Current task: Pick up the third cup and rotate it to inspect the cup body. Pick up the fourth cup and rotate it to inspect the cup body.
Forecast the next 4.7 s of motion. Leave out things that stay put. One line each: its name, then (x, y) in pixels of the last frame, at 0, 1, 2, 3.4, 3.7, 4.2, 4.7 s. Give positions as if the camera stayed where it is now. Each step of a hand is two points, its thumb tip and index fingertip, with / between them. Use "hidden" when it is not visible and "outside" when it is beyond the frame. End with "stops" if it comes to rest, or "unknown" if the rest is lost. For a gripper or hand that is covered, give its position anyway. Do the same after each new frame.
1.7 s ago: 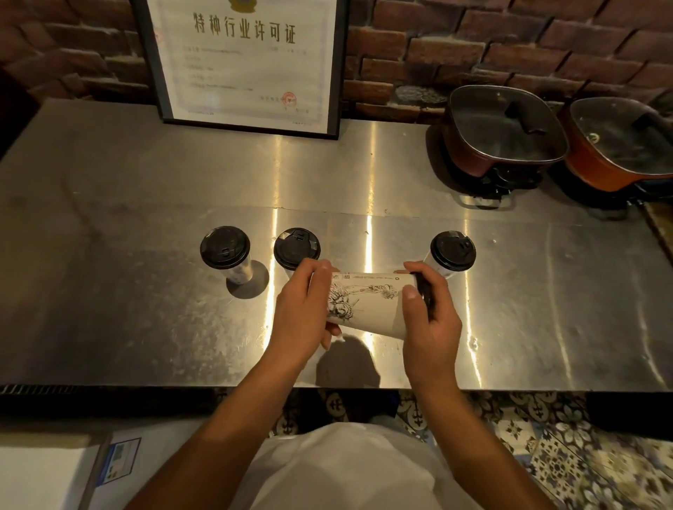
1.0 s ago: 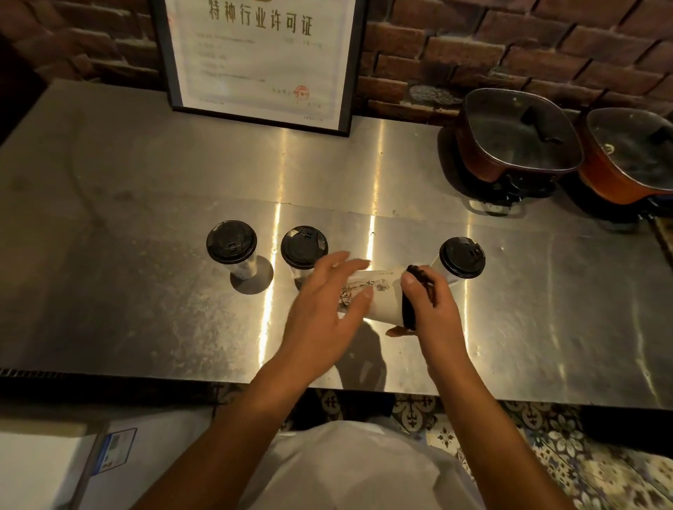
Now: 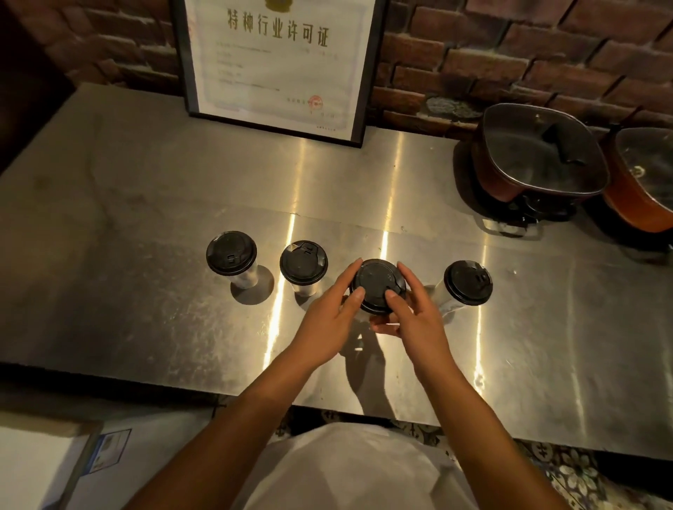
white paper cup with black lid: (376, 290) (360, 277) stops
white paper cup with black lid: (463, 287) (463, 287) (463, 287) (454, 313) (426, 336) (414, 335) (411, 326)
left hand: (363, 288)/(360, 259) (363, 286)/(344, 257) (415, 281)/(418, 252) (441, 308)/(440, 285) (411, 329)/(413, 306) (404, 329)/(401, 310) (404, 322)/(402, 297)
right hand: (389, 293)/(399, 264) (369, 271)/(382, 253) (459, 297)/(469, 273) (469, 311)/(467, 289) (444, 336)/(445, 312) (432, 312)/(434, 292) (411, 294)/(408, 298)

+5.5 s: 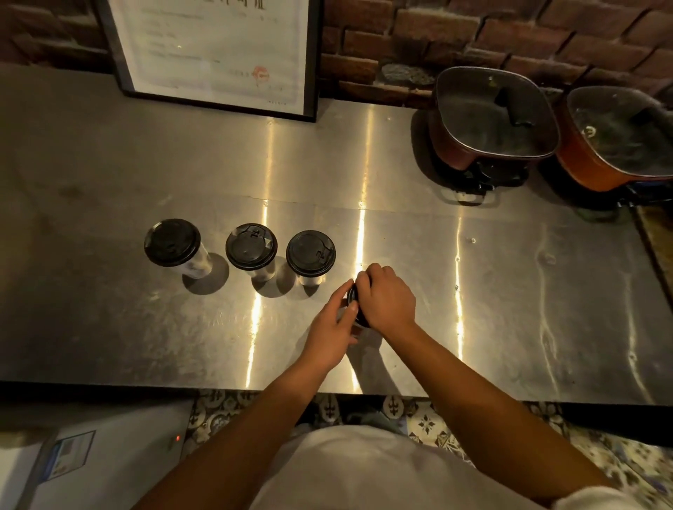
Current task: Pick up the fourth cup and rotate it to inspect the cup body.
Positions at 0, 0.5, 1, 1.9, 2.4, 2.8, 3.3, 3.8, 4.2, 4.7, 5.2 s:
white paper cup with black lid: (364, 304) (375, 310) (392, 306) (383, 301) (375, 293) (378, 309) (380, 298) (369, 308) (377, 310) (375, 313) (378, 319)
left hand: (356, 300)/(352, 277) (349, 308)/(361, 300) (385, 298)/(377, 267) (349, 271)/(353, 263) (336, 265)/(339, 253) (353, 287)/(355, 274) (353, 279)/(350, 250) (338, 265)/(338, 274) (360, 287)/(353, 246) (335, 265)/(342, 277) (359, 288)/(358, 280)
right hand: (365, 270)/(367, 282) (361, 286)/(378, 266) (432, 266)/(412, 265) (419, 266)/(395, 266) (419, 263)/(406, 247) (419, 271)/(395, 272) (437, 271)/(415, 254) (416, 287)/(404, 262) (417, 274)/(389, 286) (413, 313)/(418, 271) (413, 283)/(387, 296)

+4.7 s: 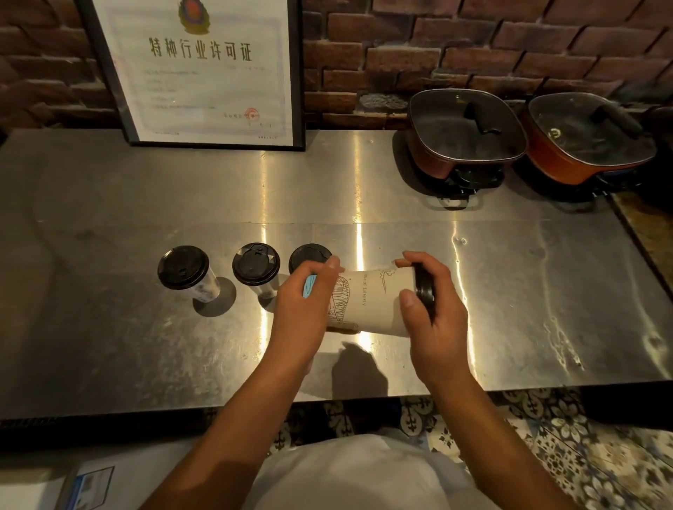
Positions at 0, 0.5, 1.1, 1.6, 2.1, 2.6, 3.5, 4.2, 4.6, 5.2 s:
white paper cup with black lid: (372, 300) (376, 307) (369, 307) (372, 308) (376, 297) (376, 294) (395, 274) (385, 274) (380, 274) (380, 274)
left hand: (332, 260)/(340, 272) (355, 277)/(354, 270) (342, 276)/(348, 283) (341, 278)/(353, 287) (349, 287)/(338, 258) (356, 286)/(360, 270) (383, 264)/(388, 242) (379, 267)/(373, 248) (370, 274)/(355, 257) (338, 255)/(335, 237)
right hand: (405, 292)/(406, 257) (404, 271)/(383, 288) (405, 282)/(396, 267) (397, 296)/(393, 264) (394, 288)/(412, 254) (406, 296)/(404, 259) (412, 264)/(405, 242) (401, 262)/(394, 242) (397, 261)/(401, 236) (372, 253)/(377, 225)

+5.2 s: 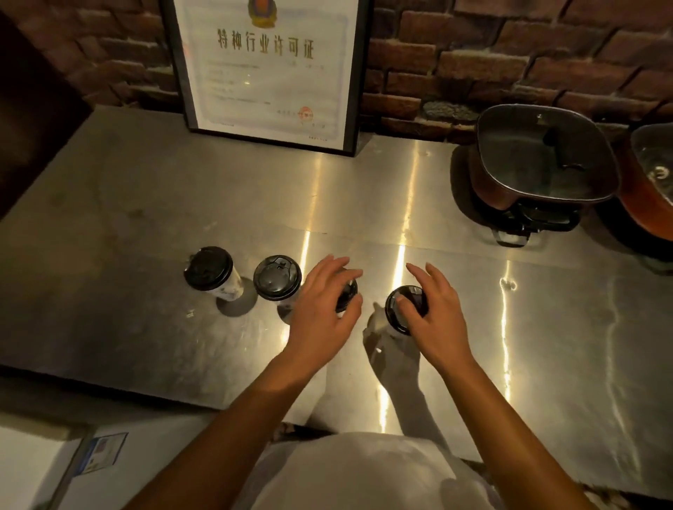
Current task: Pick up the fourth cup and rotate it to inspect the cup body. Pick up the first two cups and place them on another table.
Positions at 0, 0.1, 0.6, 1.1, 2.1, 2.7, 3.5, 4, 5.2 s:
white paper cup with black lid: (335, 293) (335, 293) (335, 290) (336, 291) outside outside hidden hidden hidden
white paper cup with black lid: (406, 311) (406, 311) (410, 307) (409, 308) (252, 451) outside hidden hidden hidden
left hand: (358, 293)/(359, 271) (363, 293)/(366, 274) (355, 304)/(362, 288) (355, 304)/(361, 287) outside outside unknown
right hand: (399, 293)/(410, 263) (387, 299)/(405, 269) (380, 305)/(396, 282) (382, 311)/(396, 286) (233, 470)/(215, 420) outside unknown

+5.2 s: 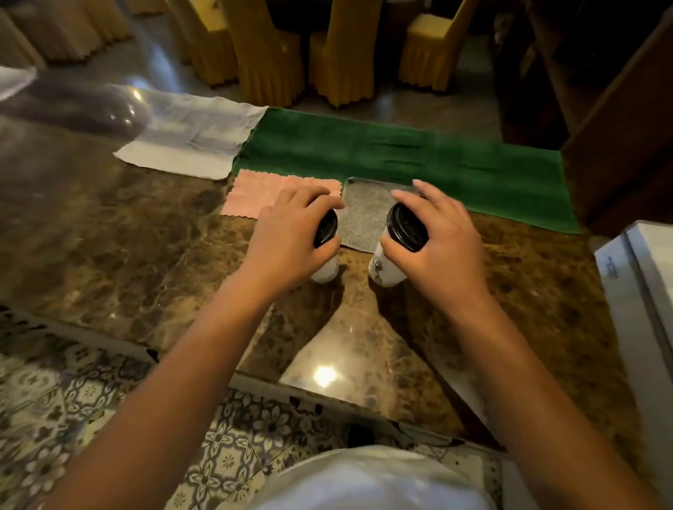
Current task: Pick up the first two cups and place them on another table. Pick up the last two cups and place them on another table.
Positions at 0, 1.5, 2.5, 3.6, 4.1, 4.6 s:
left hand: (338, 238)/(338, 203) (345, 265)/(355, 218) unknown
right hand: (386, 234)/(398, 191) (446, 309)/(472, 274) unknown

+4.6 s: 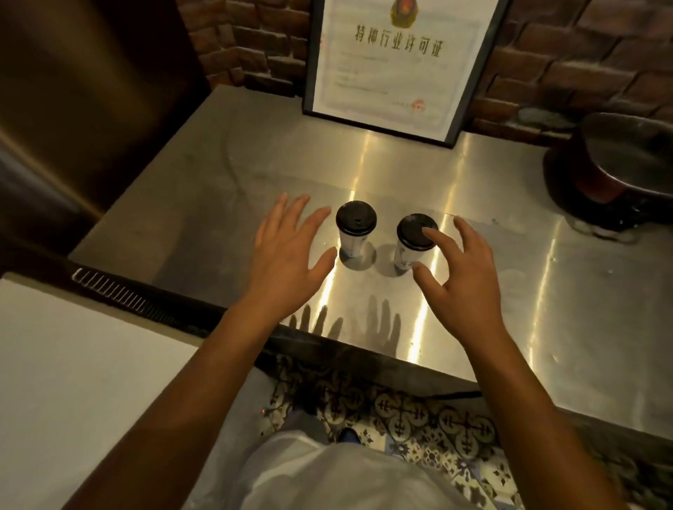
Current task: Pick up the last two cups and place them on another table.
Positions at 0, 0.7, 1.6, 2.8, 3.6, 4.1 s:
white paper cup with black lid: (355, 228) (355, 228) (339, 235) hidden hidden hidden
white paper cup with black lid: (414, 241) (414, 241) (412, 224) outside hidden hidden
left hand: (333, 248)/(324, 208) (366, 219)/(371, 195) (357, 238)/(348, 203) unknown
right hand: (413, 262)/(427, 230) (390, 221)/(403, 202) (401, 229)/(402, 196) unknown

